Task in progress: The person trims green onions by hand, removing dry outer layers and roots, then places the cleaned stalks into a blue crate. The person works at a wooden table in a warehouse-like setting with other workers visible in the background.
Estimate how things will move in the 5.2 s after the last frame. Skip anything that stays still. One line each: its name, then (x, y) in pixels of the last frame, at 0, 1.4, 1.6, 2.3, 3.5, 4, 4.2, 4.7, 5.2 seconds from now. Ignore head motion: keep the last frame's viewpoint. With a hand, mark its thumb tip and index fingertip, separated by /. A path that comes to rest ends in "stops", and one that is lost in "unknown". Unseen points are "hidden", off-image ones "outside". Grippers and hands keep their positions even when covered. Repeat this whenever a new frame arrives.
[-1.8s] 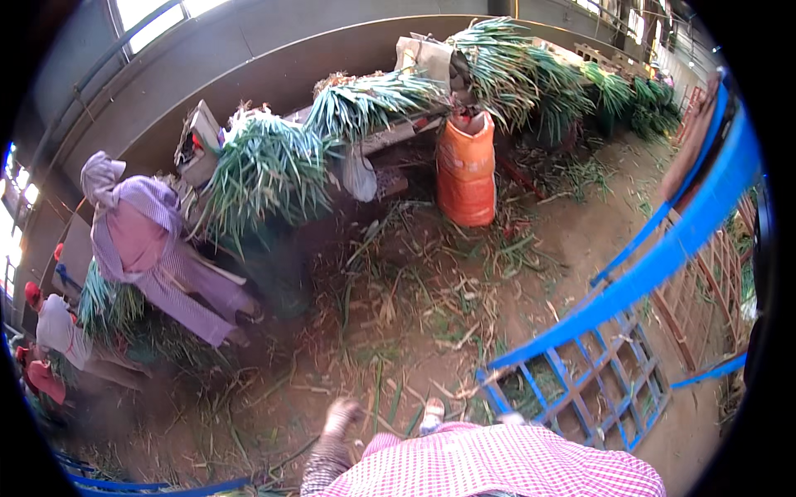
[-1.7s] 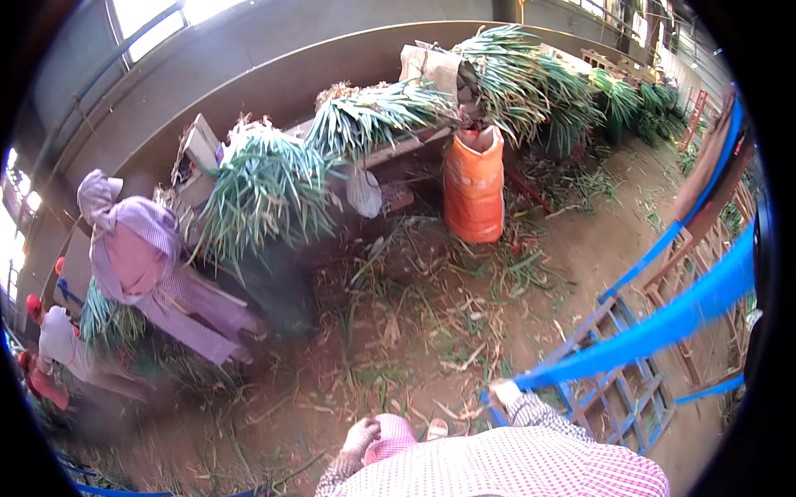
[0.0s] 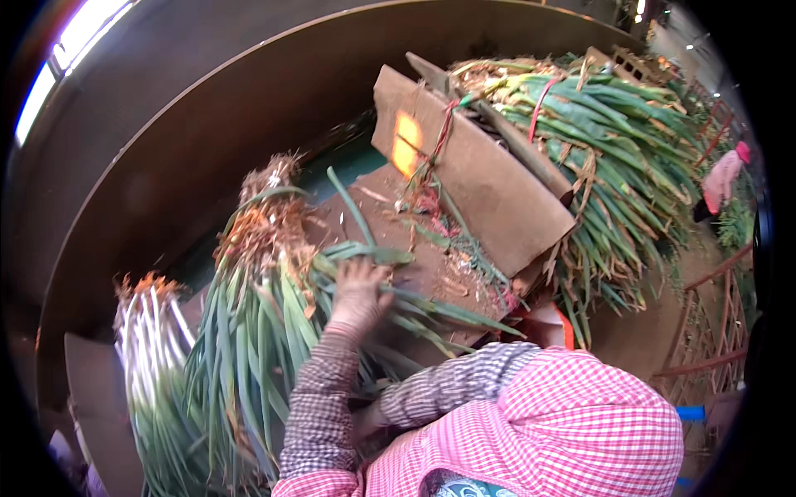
bundle of unpeeled green onions: (261, 296) (280, 276) (280, 265) (279, 290) stops
green-handled knife: (468, 99) (318, 253) (348, 208) (447, 81) hidden (479, 108) stops
air nozzle with red grip: hidden hidden hidden hidden hidden (399, 276) (426, 289) (396, 271) (399, 276)
left hand: (386, 305)/(383, 282) (262, 252)/(261, 249) (258, 249)/(255, 252) unknown
right hand: (353, 444)/(355, 434) (296, 252)/(297, 263) (285, 251)/(291, 253) (436, 95)/(448, 88) (520, 369)/(523, 366) (436, 303)/(434, 293) (458, 331)/(455, 316) (401, 289)/(392, 248) (412, 290)/(401, 268)

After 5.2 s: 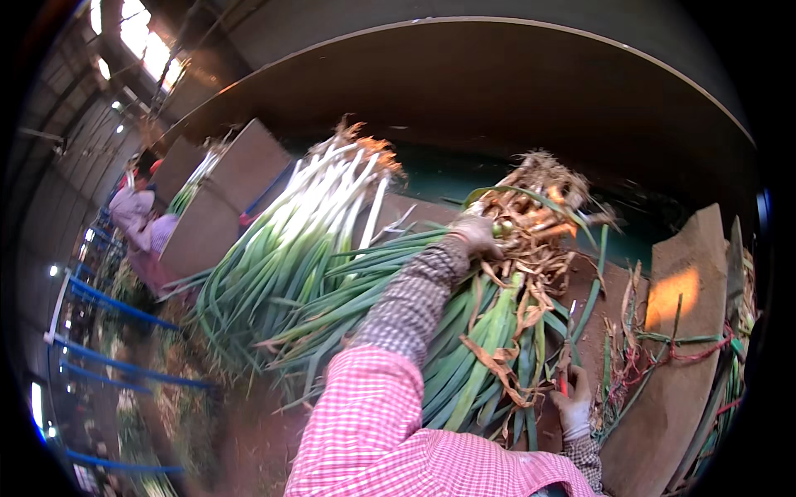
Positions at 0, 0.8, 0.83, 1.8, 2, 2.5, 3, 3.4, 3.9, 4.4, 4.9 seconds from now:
bundle of unpeeled green onions: (485, 280) (530, 286) stops
air nozzle with red grip: (563, 373) (551, 387) (551, 386) (546, 348) (526, 388) (526, 377) (564, 268) (550, 315) (541, 350) (531, 362) (513, 381)
handful of green onions: hidden (545, 295) (545, 293) (544, 296) (541, 294) (547, 293) (543, 283) (523, 279) (535, 275) (532, 264) (517, 285)
left hand: (501, 257)/(492, 227) (525, 313)/(537, 279) (523, 318)/(535, 285) (531, 312)/(525, 299) (527, 291)/(521, 288) (530, 311)/(537, 296) (526, 320)/(524, 294) (517, 301)/(508, 272) (539, 298)/(531, 283) (517, 284)/(512, 268) (507, 308)/(499, 279)
right hand: (557, 393)/(571, 369) (551, 398)/(574, 367) (548, 397)/(570, 366) (545, 361)/(561, 333) (522, 404)/(543, 369) (521, 388)/(540, 357) (563, 282)/(567, 275) (551, 328)/(562, 306) (536, 370)/(553, 342) (527, 377)/(541, 347) (513, 399)/(530, 365)

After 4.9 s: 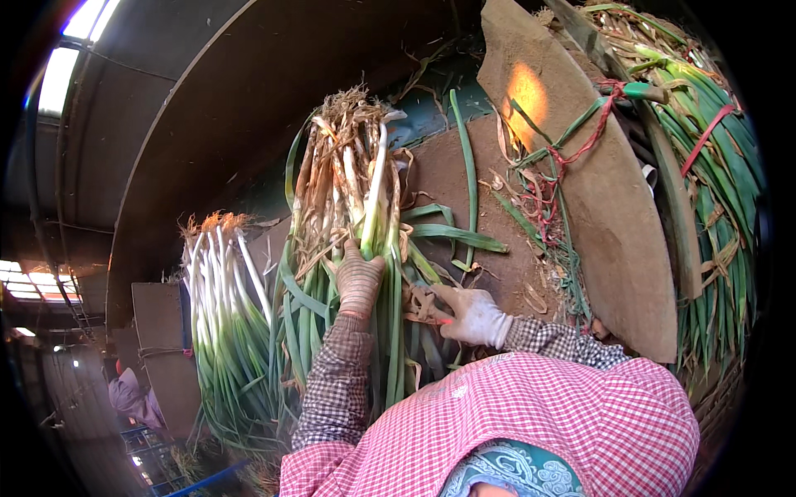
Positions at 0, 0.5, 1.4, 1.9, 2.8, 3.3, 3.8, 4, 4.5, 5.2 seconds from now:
air nozzle with red grip: (429, 312) (431, 281) (401, 231) (430, 206) (427, 282) (441, 311) (435, 266) (441, 270) (408, 261) hidden
handful of green onions: (371, 234) (377, 232) (364, 270) (240, 269) hidden hidden hidden hidden hidden hidden
handful of green onions: hidden hidden hidden hidden (356, 225) (376, 236) (351, 218) (395, 229) (371, 278) (358, 327)
left hand: (377, 260)/(355, 243) (376, 255)/(363, 240) (374, 300)/(374, 277) (263, 319)/(257, 288) (371, 249)/(350, 235) (392, 264)/(376, 253) (373, 250)/(365, 241) (402, 256)/(382, 247) (385, 306)/(383, 293) (365, 366)/(372, 343)
right hand: (442, 326)/(434, 286) (438, 301)/(435, 266) (401, 249)/(406, 224) (428, 232)/(431, 212) (433, 302)/(428, 262) (447, 325)/(443, 285) (440, 281)/(444, 250) (440, 289)/(445, 259) (415, 285)/(420, 252) (418, 241)/(436, 210)

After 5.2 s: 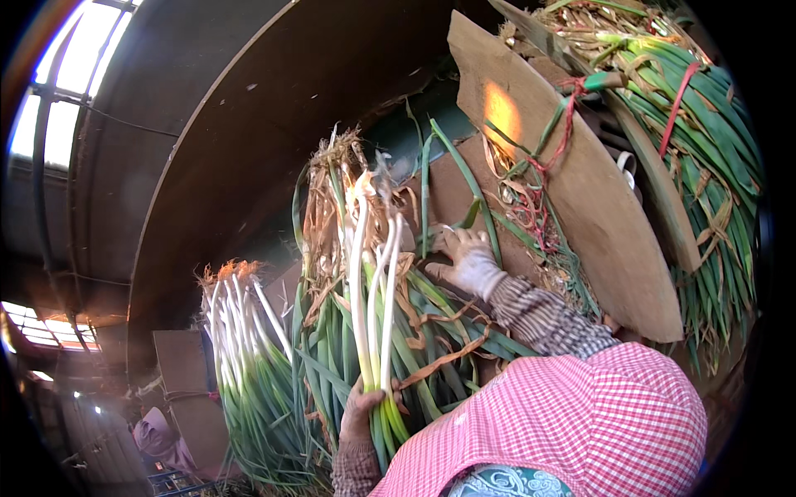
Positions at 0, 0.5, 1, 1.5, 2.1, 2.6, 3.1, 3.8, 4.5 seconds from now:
air nozzle with red grip: hidden hidden (444, 267) (444, 267) (452, 291) (439, 341) (384, 219) (410, 290) (431, 318)
handful of green onions: (374, 354) (387, 342) (199, 390) hidden hidden hidden hidden hidden hidden
handful of green onions: hidden hidden (415, 248) (391, 258) (391, 275) (395, 274) (398, 280) (322, 285) (377, 290)
left hand: (384, 389)/(390, 368) (389, 400)/(402, 384) (223, 433)/(215, 424) (394, 288)/(377, 282) (395, 304)/(386, 296) (393, 303)/(373, 289) (393, 309)/(390, 298) (315, 309)/(319, 300) (373, 297)/(378, 297)
right hand: (423, 267)/(438, 236) (384, 158)/(381, 166) (453, 160)/(462, 155) (469, 270)/(465, 233) (473, 295)/(463, 264) (466, 347)/(447, 310) (400, 237)/(398, 209) (420, 284)/(402, 256) (451, 321)/(436, 298)

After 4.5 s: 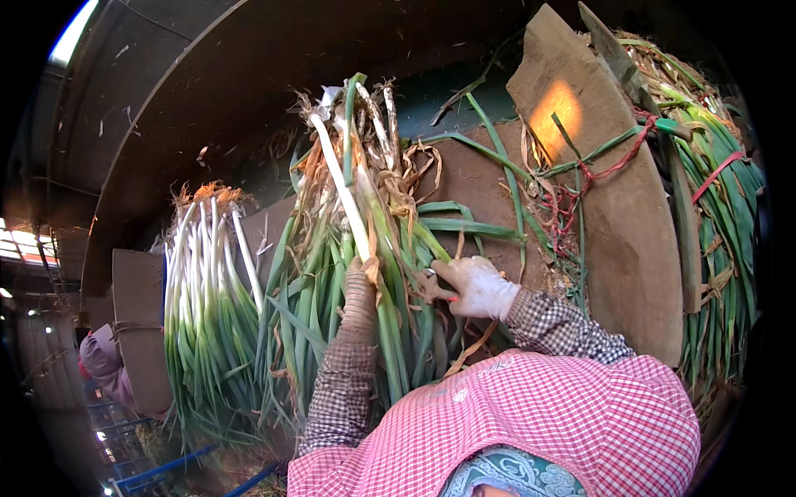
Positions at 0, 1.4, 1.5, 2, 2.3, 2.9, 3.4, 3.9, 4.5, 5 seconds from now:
air nozzle with red grip: (435, 291) (379, 191) (379, 188) (436, 226) (472, 251) (472, 251) (472, 251) (472, 251) (472, 251) (474, 222)
handful of green onions: (363, 248) (382, 307) (382, 307) (392, 320) (403, 351) (213, 299) (155, 347) (165, 326) stops
clump of outer onion leaves: hidden hidden hidden hidden (439, 155) (458, 150) (458, 150) (458, 150) (353, 48) hidden
left hand: (366, 255)/(370, 257) (390, 332)/(388, 319) (388, 333)/(387, 320) (391, 371)/(408, 337) (389, 406)/(405, 382) (242, 287)/(223, 280) (168, 342)/(180, 336) (181, 296)/(173, 287) (340, 71)/(304, 58) (406, 231)/(379, 202)
right hand: (451, 299)/(441, 271) (380, 197)/(390, 189) (379, 190)/(392, 184) (380, 189)/(369, 201) (459, 58)/(449, 64) (272, 347)/(262, 303) (435, 230)/(407, 235) (503, 221)/(504, 212) (463, 262)/(474, 217) (478, 244)/(487, 212)

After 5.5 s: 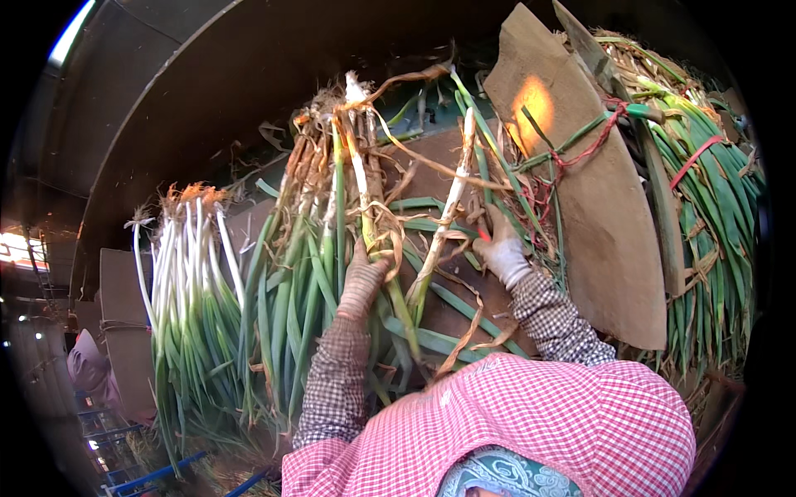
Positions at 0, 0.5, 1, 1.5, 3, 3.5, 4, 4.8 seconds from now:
air nozzle with red grip: (481, 227) (453, 299) (441, 297) (413, 211) (481, 311) (469, 319) (439, 184) (442, 260)
handful of green onions: (372, 236) (391, 240) (395, 241) (396, 248) (422, 258) (391, 263) (397, 257) (403, 268)
left hand: (390, 257)/(370, 233) (404, 264)/(391, 247) (382, 263)/(396, 250) (389, 271)/(397, 259) (433, 279)/(426, 265) (415, 269)/(408, 265) (420, 269)/(414, 260) (416, 282)/(412, 273)
right hand: (476, 237)/(486, 205) (463, 320)/(456, 275) (451, 314)/(444, 269) (419, 227)/(423, 203) (478, 327)/(490, 274) (468, 339)/(471, 294) (435, 199)/(446, 178) (440, 275)/(442, 240)

